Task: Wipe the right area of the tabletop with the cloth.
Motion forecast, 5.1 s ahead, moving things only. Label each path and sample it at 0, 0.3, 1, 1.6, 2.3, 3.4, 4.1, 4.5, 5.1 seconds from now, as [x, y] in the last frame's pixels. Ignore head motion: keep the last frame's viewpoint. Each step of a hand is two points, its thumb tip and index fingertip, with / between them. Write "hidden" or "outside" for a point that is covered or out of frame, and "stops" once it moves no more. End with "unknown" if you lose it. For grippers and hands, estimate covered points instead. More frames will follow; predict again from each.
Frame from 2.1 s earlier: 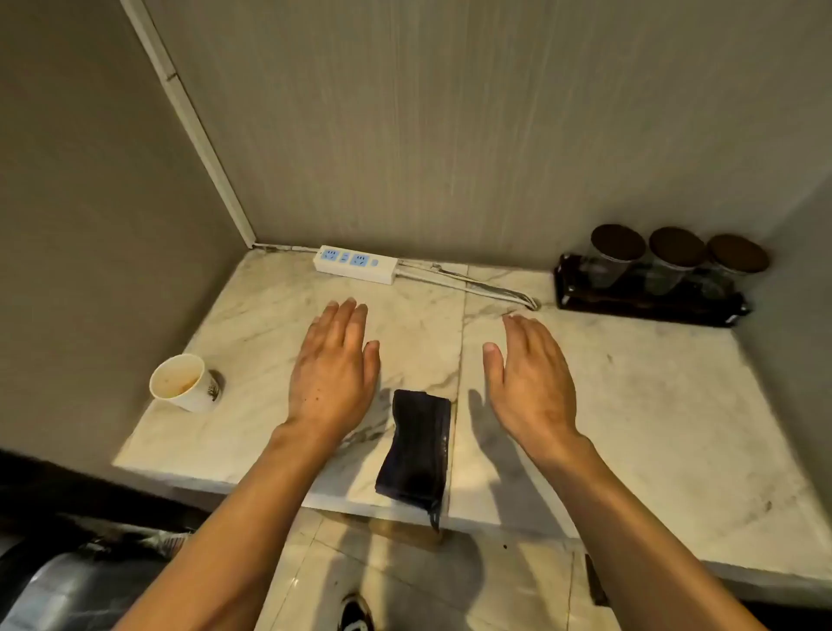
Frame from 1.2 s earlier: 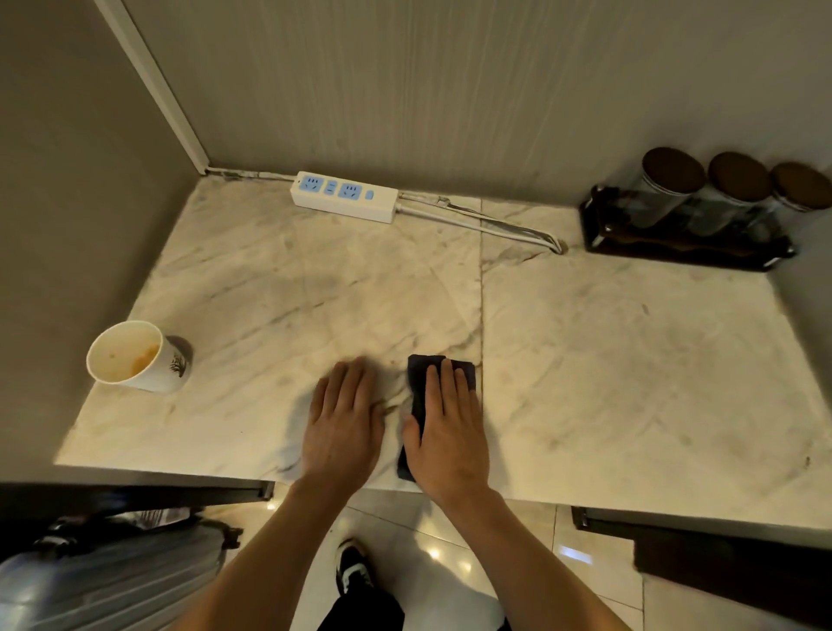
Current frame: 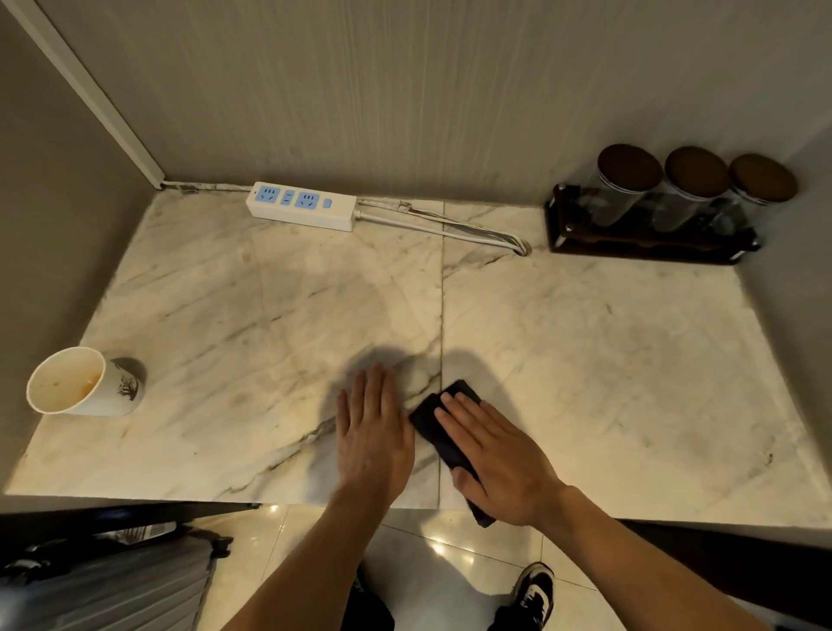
dark folded cloth: [467, 450] [476, 421] [471, 349] [474, 301] [508, 332] [538, 468] [552, 395] [546, 341] [542, 299]
left hand: [403, 408]/[385, 370] [407, 406]/[392, 371] [411, 407]/[394, 372] [411, 408]/[396, 371] [411, 406]/[395, 373] [474, 397]/[457, 364] [487, 398]/[470, 367] stops
right hand: [454, 460]/[443, 404] [465, 432]/[451, 378] [459, 359]/[449, 309] [455, 300]/[471, 260] [491, 329]/[527, 305] [523, 469]/[533, 416] [543, 403]/[532, 354] [536, 346]/[530, 302] [530, 299]/[535, 260]

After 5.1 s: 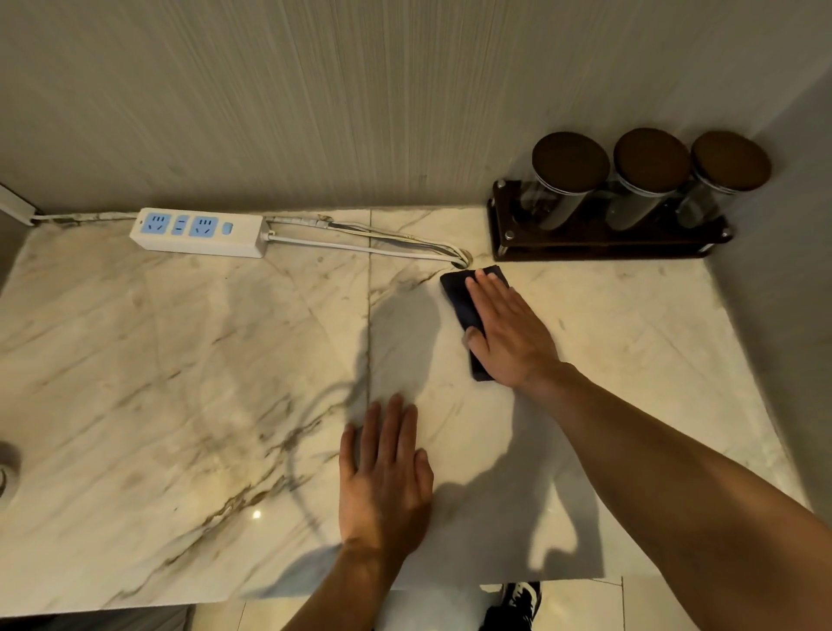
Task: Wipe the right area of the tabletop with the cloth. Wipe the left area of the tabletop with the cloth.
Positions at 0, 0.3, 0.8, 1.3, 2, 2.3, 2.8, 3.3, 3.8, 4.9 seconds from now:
dark folded cloth: [484, 323] [488, 315] [506, 331] [518, 400] [537, 515] [560, 536] [570, 474] [557, 398] [553, 338] [585, 355]
left hand: [419, 453]/[405, 412] [418, 449]/[405, 413] [419, 452]/[406, 411] [418, 454]/[404, 410] [441, 448]/[427, 409] [486, 436]/[465, 396] stops
right hand: [470, 324]/[475, 276] [469, 312]/[483, 267] [485, 324]/[527, 293] [494, 398]/[539, 363] [506, 517]/[540, 461] [536, 548]/[540, 475] [555, 487]/[535, 424] [544, 405]/[530, 348] [537, 342]/[538, 290] [570, 350]/[613, 323]

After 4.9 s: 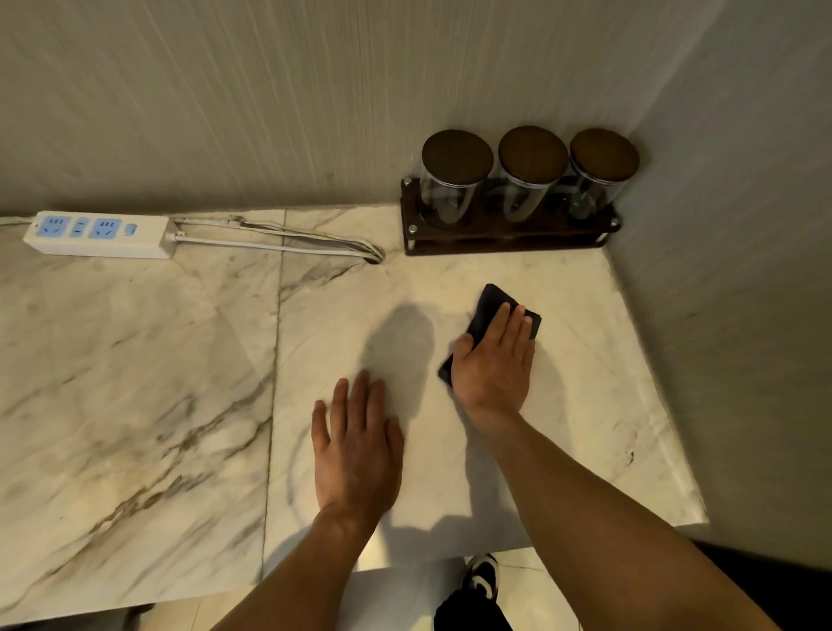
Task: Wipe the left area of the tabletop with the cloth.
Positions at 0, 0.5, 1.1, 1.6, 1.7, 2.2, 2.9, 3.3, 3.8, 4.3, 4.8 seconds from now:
dark folded cloth: [489, 341] [499, 406] [516, 478] [547, 475] [549, 462] [549, 393] [538, 326] [548, 296] [566, 298] [579, 326] [601, 385]
left hand: [389, 421]/[373, 387] [390, 419]/[372, 385] [442, 414]/[426, 384] [461, 419]/[441, 384] stops
right hand: [474, 337]/[513, 309] [482, 401]/[523, 367] [494, 477]/[517, 425] [536, 485]/[518, 424] [538, 473]/[517, 415] [537, 401]/[518, 348] [527, 332]/[517, 282] [529, 293]/[547, 251] [546, 294]/[589, 266] [557, 317]/[610, 298] [593, 382]/[638, 362]

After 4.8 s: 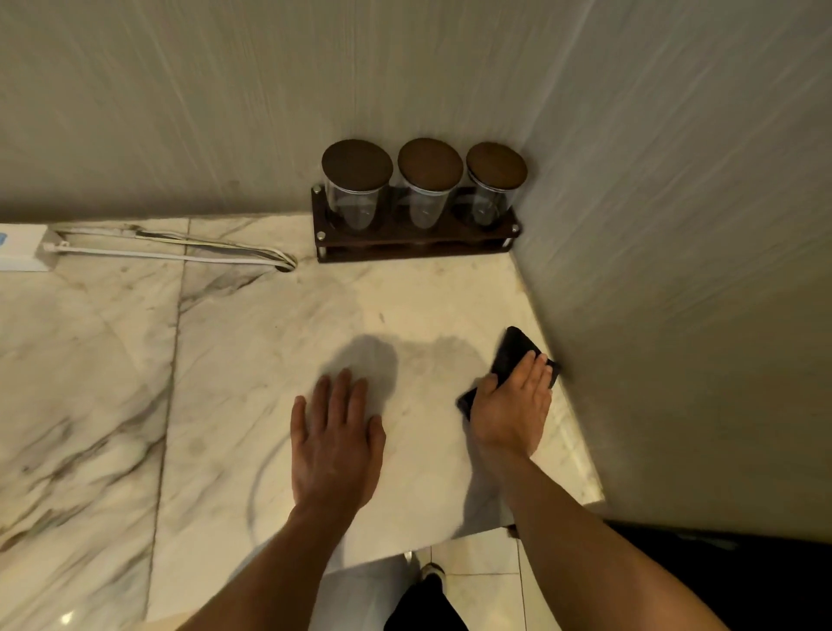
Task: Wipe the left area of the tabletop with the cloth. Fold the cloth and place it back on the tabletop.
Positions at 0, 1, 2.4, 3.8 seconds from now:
dark folded cloth: [507, 380] [544, 487] outside [66, 531]
left hand: [374, 422]/[356, 388] [331, 488]/[326, 443] [217, 590]/[244, 566] [9, 617]/[25, 627]
right hand: [499, 377]/[539, 356] [533, 491]/[577, 470] [375, 560]/[309, 580] [107, 452]/[100, 430]

